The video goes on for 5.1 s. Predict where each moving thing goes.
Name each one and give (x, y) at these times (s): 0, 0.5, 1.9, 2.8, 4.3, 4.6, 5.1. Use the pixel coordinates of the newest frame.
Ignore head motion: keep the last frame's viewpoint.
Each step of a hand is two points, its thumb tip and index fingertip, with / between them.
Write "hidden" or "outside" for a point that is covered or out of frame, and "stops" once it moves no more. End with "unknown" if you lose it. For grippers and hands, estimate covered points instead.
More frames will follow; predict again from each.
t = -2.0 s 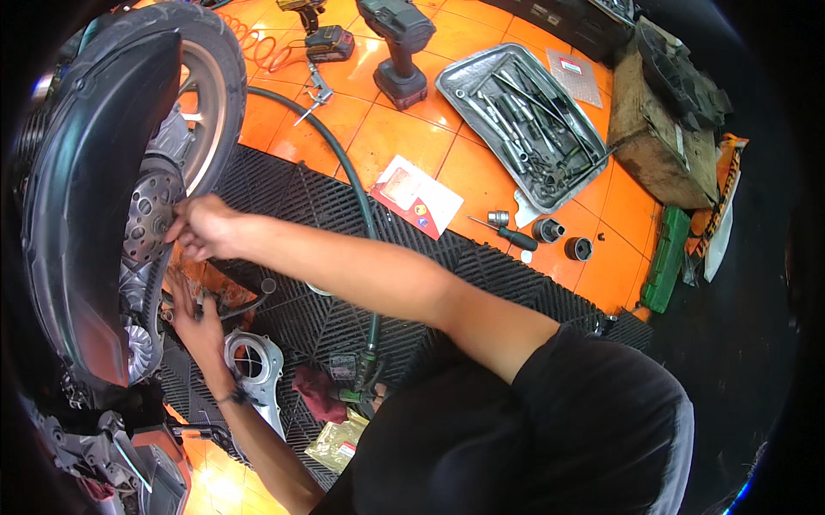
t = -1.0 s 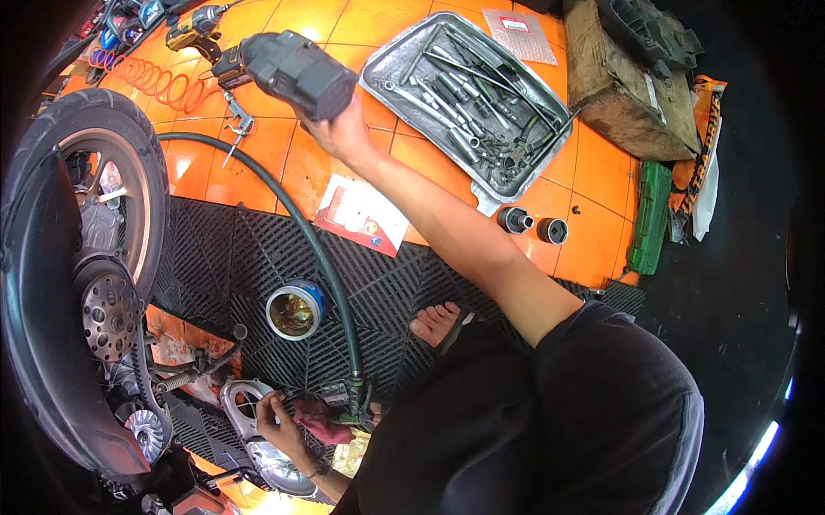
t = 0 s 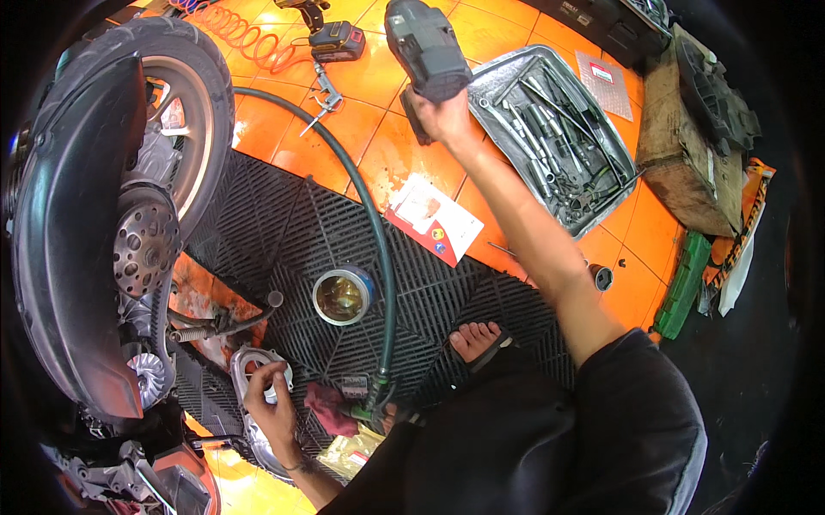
yellow and black cordless impact wrench: (314, 17) (314, 17) (341, 354) (373, 385) (390, 384) (394, 370) (387, 340)
long steel socket: hidden hidden hidden (519, 168) (400, 313) (379, 321) (330, 320)
left hand: (276, 372)/(280, 368) (278, 399)/(281, 394) (350, 398)/(307, 335) (388, 403)/(339, 378) (393, 409)/(344, 381) (390, 404)/(340, 381) (373, 401)/(331, 383)
right hand: (406, 89)/(417, 71) (295, 18)/(308, 6) (382, 331)/(376, 281) (519, 162)/(516, 144) (409, 279)/(397, 254) (366, 316)/(367, 291) (403, 389)/(368, 351)

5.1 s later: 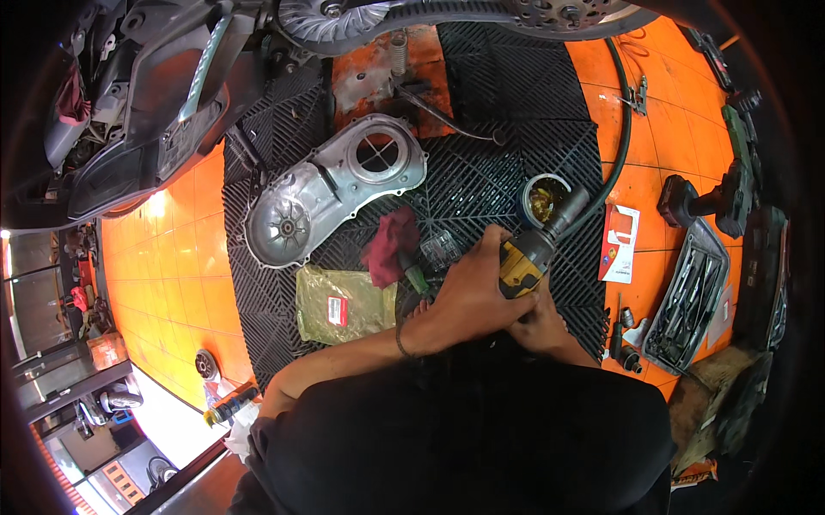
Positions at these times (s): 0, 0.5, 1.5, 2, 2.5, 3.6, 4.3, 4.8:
yellow and black cordless impact wrench: (522, 263) (544, 315) (602, 239) (484, 138) (421, 116) (385, 120) (416, 109) (378, 116)
long steel socket: (569, 211) (570, 233) (528, 118) (382, 54) (365, 31) (346, 25) (358, 23) (341, 24)
left hand: (533, 293)/(509, 240) (402, 139)/(389, 115) (285, 35)/(312, 17) (298, 31)/(335, 25) (303, 27)/(325, 31) (349, 34)/(355, 30) (369, 36)/(361, 28) (370, 49)/(359, 30)
right hand: (506, 306)/(535, 255) (510, 301)/(529, 268) (547, 261)/(549, 246) (461, 213)/(425, 173) (395, 137)/(416, 91) (369, 135)/(392, 82) (369, 128)/(373, 99) (358, 122)/(386, 83)

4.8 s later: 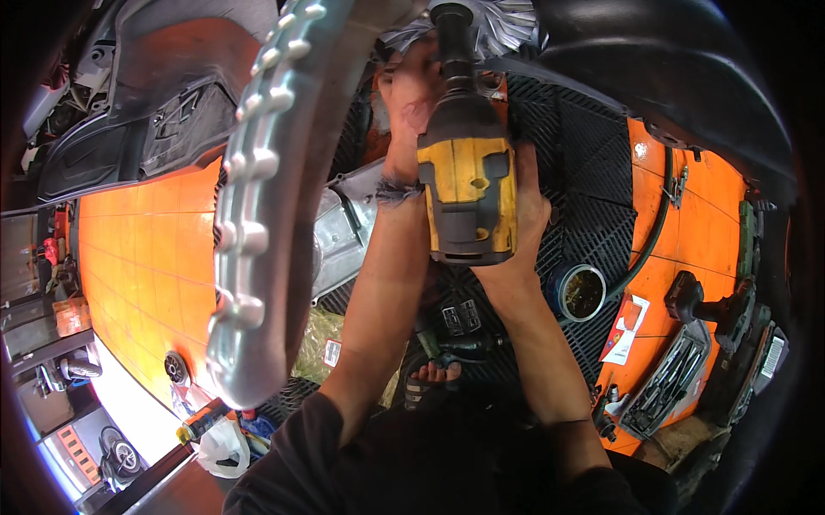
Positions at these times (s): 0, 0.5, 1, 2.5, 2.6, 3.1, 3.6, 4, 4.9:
left hand: (445, 68)/(439, 42) (449, 65)/(443, 46) (440, 67)/(436, 48) (388, 120)/(413, 85) (399, 80)/(418, 59) (412, 61)/(425, 45) (402, 80)/(415, 63) (412, 105)/(422, 88) (416, 201)/(428, 177)

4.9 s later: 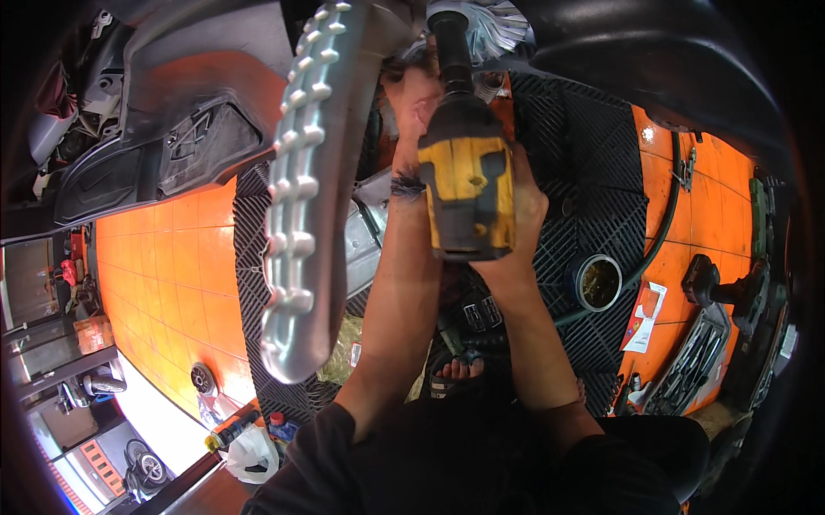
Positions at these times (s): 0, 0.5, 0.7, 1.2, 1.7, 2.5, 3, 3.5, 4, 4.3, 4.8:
yellow and black cordless impact wrench: (467, 183) (478, 182) (469, 167) (492, 216) (595, 399) (651, 382) (636, 388) (637, 379) (611, 415) stops
long steel socket: (451, 46) (465, 51) (454, 43) (447, 51) (391, 52) (552, 144) (627, 304) (615, 313) (673, 345) (686, 359) (682, 356)
left hand: (428, 207)/(438, 183) (434, 194)/(444, 172) (406, 86)/(415, 72) (445, 53)/(443, 41) (382, 52)/(397, 43) (555, 159)/(568, 165) (630, 319)/(638, 300) (629, 332)/(632, 315) (673, 350)/(676, 342) (679, 365)/(688, 363) (659, 369)/(669, 366)
right hand: (442, 191)/(479, 143) (447, 193)/(482, 155) (433, 191)/(478, 143) (470, 231)/(477, 189) (608, 397)/(577, 366) (620, 393)/(628, 367) (616, 393)/(623, 373) (612, 396)/(633, 372) (594, 408)/(614, 393) (597, 422)/(616, 403) (600, 425)/(616, 404)

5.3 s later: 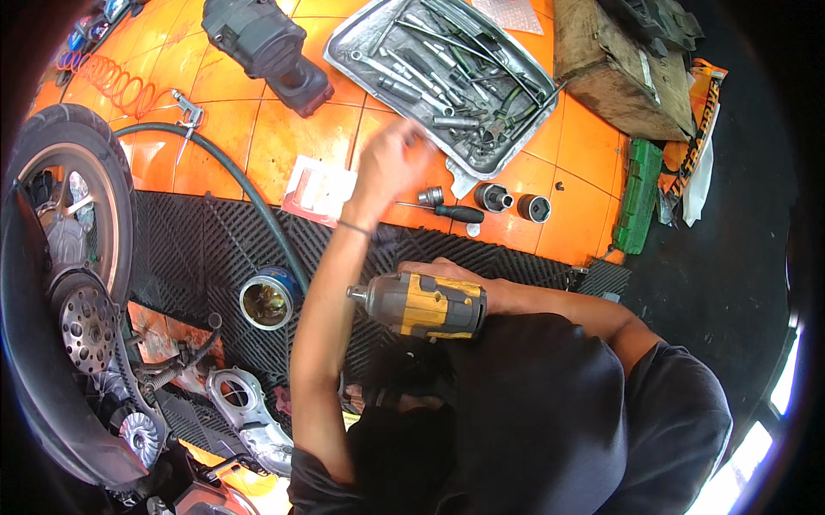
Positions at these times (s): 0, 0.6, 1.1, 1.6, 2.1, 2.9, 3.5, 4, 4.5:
yellow and black cordless impact wrench: (424, 305) (409, 287) (329, 329) (173, 328) (146, 316) stops
short chrome socket: (431, 197) (286, 256) (248, 351) (119, 339) (100, 324) stops
left hand: (433, 152)/(424, 143) (258, 234)/(292, 236) (226, 346)/(242, 323) (98, 373)/(110, 307) (88, 361)/(89, 287) (92, 356)/(86, 286) (94, 359)/(87, 284) (87, 376)/(71, 315) (87, 391)/(68, 333)
right hand: (420, 336)/(398, 297) (394, 317)/(372, 282) (348, 339)/(316, 325) (188, 327)/(165, 301) (157, 310)/(135, 286) (158, 330)/(143, 305) (154, 322)/(138, 294) stops

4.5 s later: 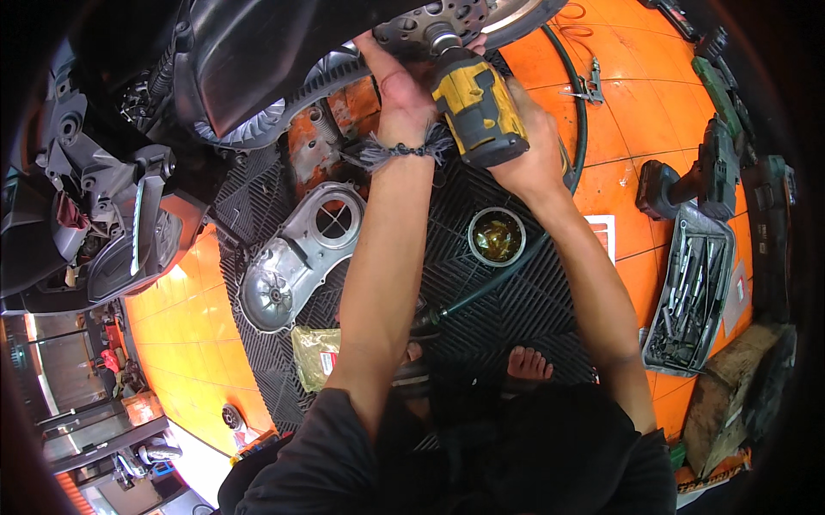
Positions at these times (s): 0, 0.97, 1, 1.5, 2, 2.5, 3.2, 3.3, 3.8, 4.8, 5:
yellow and black cordless impact wrench: (478, 109) (478, 107) (480, 110) (469, 127) (657, 283) (686, 271) (676, 275) stops
short chrome socket: (442, 39) (441, 38) (444, 41) (430, 48) (434, 157) (584, 247) hidden hidden hidden hidden hidden
silver transmission cover: (300, 255) (300, 255) (300, 255) (300, 255) (300, 255) (300, 255) (300, 255) (300, 255) (300, 255) (311, 266) (281, 282)
left hand: (362, 16)/outside (348, 29)/(431, 7) (352, 28)/(433, 10) (381, 25)/(447, 32) (419, 126)/(442, 123) (594, 266)/(596, 219) (557, 322)/(581, 308) (512, 317)/(530, 305) (283, 314)/(276, 293) (272, 345)/(256, 339) (237, 355)/(214, 349)
right hand: (470, 125)/(490, 99) (467, 122)/(492, 95) (470, 123)/(495, 96) (467, 153)/(489, 105) (617, 277)/(632, 260) (658, 261)/(682, 259) (682, 344)/(675, 333) (682, 343)/(678, 332) (648, 328)/(653, 316) (623, 323)/(622, 317) (610, 319)/(610, 317)

